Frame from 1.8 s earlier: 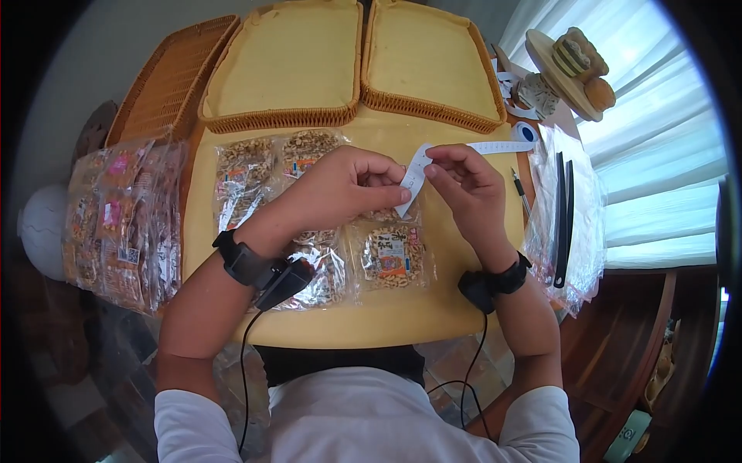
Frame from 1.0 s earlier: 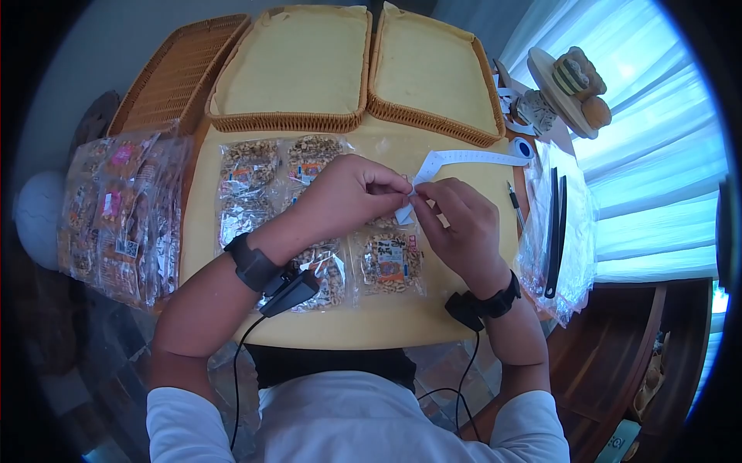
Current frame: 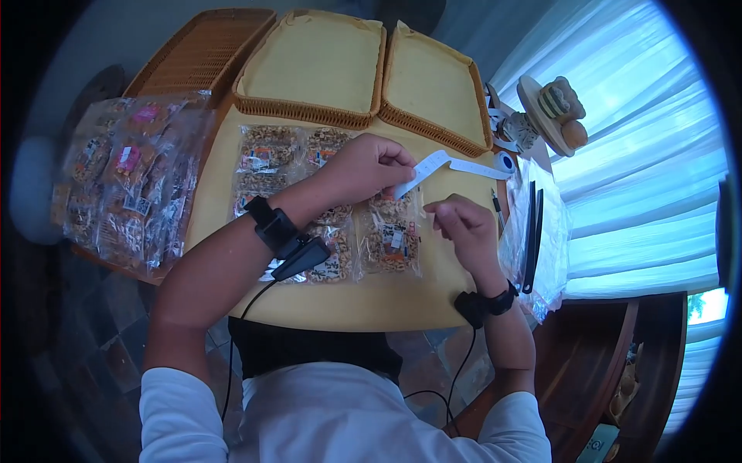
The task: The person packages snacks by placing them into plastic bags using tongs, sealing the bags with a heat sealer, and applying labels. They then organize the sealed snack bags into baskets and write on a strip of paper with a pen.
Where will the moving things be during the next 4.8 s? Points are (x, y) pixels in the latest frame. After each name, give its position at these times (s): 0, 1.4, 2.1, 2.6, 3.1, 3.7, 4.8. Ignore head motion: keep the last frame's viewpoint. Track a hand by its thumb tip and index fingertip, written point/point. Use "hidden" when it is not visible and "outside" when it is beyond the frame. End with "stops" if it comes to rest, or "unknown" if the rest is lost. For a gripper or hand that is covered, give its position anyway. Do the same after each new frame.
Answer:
white label strip: (434, 161) (480, 197) (480, 197) (480, 197) (480, 197) (480, 197) (420, 191)
clear bag of snack packets: (328, 215) (324, 204) (332, 179) (91, 135) (120, 164) stops
left hand: (413, 176)/(413, 177) (245, 188)/(238, 201) (239, 187)/(228, 167) (36, 149)/(44, 148) (68, 151)/(66, 123) (318, 263)/(338, 209) (375, 213)/(367, 215)
right hand: (429, 217)/(424, 213) (426, 143)/(432, 146) (434, 101)/(440, 118) (173, 32)/(186, 40) (170, 93)/(181, 108) (455, 240)/(469, 243) (507, 173)/(511, 165)

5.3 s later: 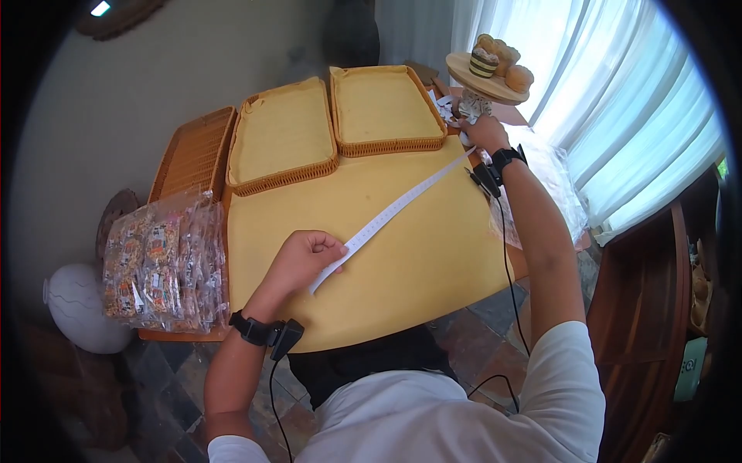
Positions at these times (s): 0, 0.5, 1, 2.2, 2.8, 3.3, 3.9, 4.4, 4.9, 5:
white label strip: (391, 211) (409, 214) (386, 205) (358, 212) (370, 226) (356, 212) stops
black and clear pen: (477, 183) (470, 177) (478, 155) (416, 201) (397, 209) (419, 194) (397, 204) stops
left hand: (344, 249)/(343, 254) (378, 242)/(383, 239) (366, 229)/(371, 226) (366, 262)/(355, 221) (385, 267)/(375, 235) (366, 237)/(348, 199) (363, 239)/(343, 191) (365, 240)/(341, 189) unknown
right hand: (462, 124)/(479, 127) (475, 182)/(482, 179) (458, 141)/(438, 131) (387, 188)/(372, 202) (371, 204)/(364, 184) (382, 201)/(376, 201) (364, 217)/(377, 214) stops

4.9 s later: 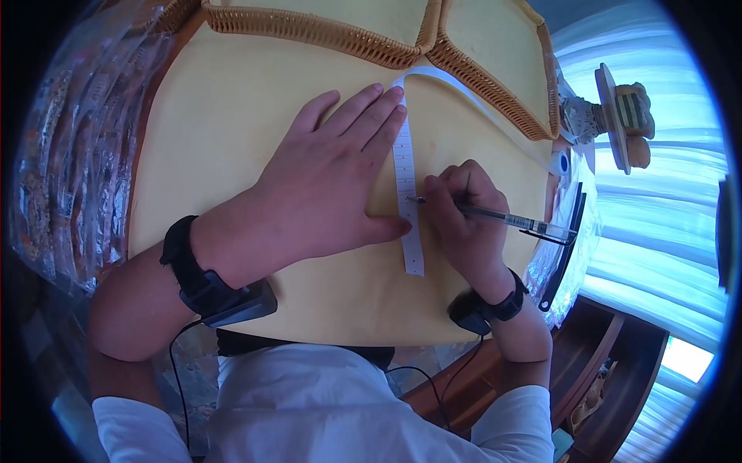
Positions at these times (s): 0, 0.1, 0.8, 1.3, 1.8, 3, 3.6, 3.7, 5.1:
black and clear pen: (496, 216) (497, 213) (496, 195) (496, 187) (494, 186) (494, 178) (495, 164) (494, 164) (491, 159)
right hand: (424, 181)/(444, 198) (426, 180)/(445, 199) (421, 163)/(442, 185) (426, 154)/(444, 175) (423, 152)/(439, 173) (419, 147)/(439, 167) (425, 135)/(442, 158) (422, 134)/(441, 157) (418, 134)/(439, 157)

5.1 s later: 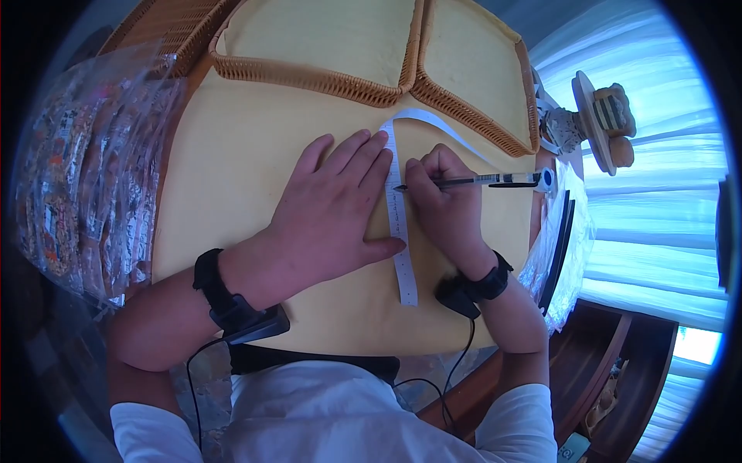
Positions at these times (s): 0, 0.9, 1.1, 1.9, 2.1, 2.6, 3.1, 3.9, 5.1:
white label strip: (394, 179) (394, 186) (394, 184) (394, 186) (394, 186) (392, 186) (401, 196) stops
black and clear pen: (470, 181) (470, 173) (470, 171) (467, 161) (470, 160) (479, 186) (481, 183) (471, 189) (467, 171)
left hand: (393, 243)/(383, 152) (395, 245)/(383, 153) (397, 245)/(383, 153) (397, 249)/(385, 154) (396, 249)/(384, 155) (388, 214)/(385, 138) (393, 238)/(391, 153) (393, 220)/(386, 146) (391, 221)/(381, 138)
right hand: (404, 165)/(423, 183) (406, 156)/(424, 176) (407, 155)/(426, 175) (405, 147)/(424, 167) (408, 149)/(426, 167) (419, 158)/(423, 171) (419, 157)/(428, 175) (405, 167)/(423, 184) (402, 155)/(423, 175)

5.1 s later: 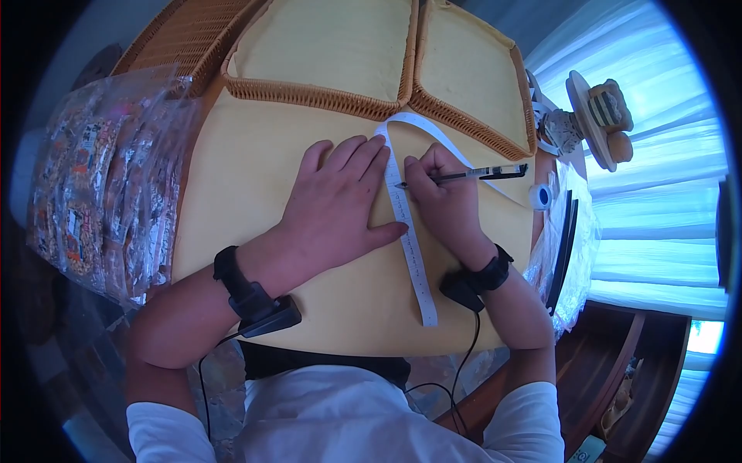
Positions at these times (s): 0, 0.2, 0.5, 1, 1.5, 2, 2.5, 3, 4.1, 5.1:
black and clear pen: (464, 176) (463, 176) (466, 168) (461, 162) (463, 150) (459, 164) (463, 156) (456, 153) (454, 149) (464, 156)
right hand: (403, 164)/(423, 182) (404, 164)/(422, 181) (405, 158)/(424, 177) (402, 154)/(422, 173) (409, 148)/(427, 168) (400, 154)/(419, 172) (401, 148)/(419, 167) (398, 145)/(418, 165) (399, 143)/(421, 162) (407, 133)/(415, 152)

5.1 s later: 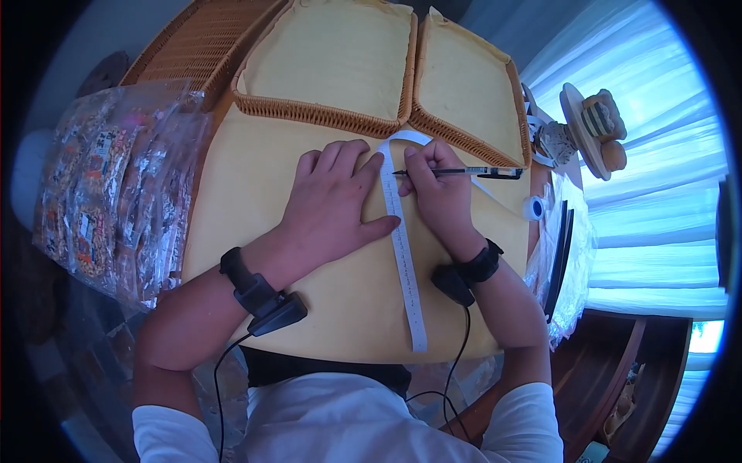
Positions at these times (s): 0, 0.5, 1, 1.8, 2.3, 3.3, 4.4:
white label strip: (394, 208) (395, 211) (395, 211) hidden hidden (399, 215) (447, 208)
black and clear pen: (460, 171) (454, 171) (451, 164) (453, 163) (450, 155) (516, 215) (543, 195)
right hand: (407, 150)/(414, 168) (399, 162)/(418, 179) (400, 161)/(419, 180) (400, 154)/(414, 173) (397, 145)/(409, 161) (485, 168)/(490, 154) (552, 185)/(551, 179)

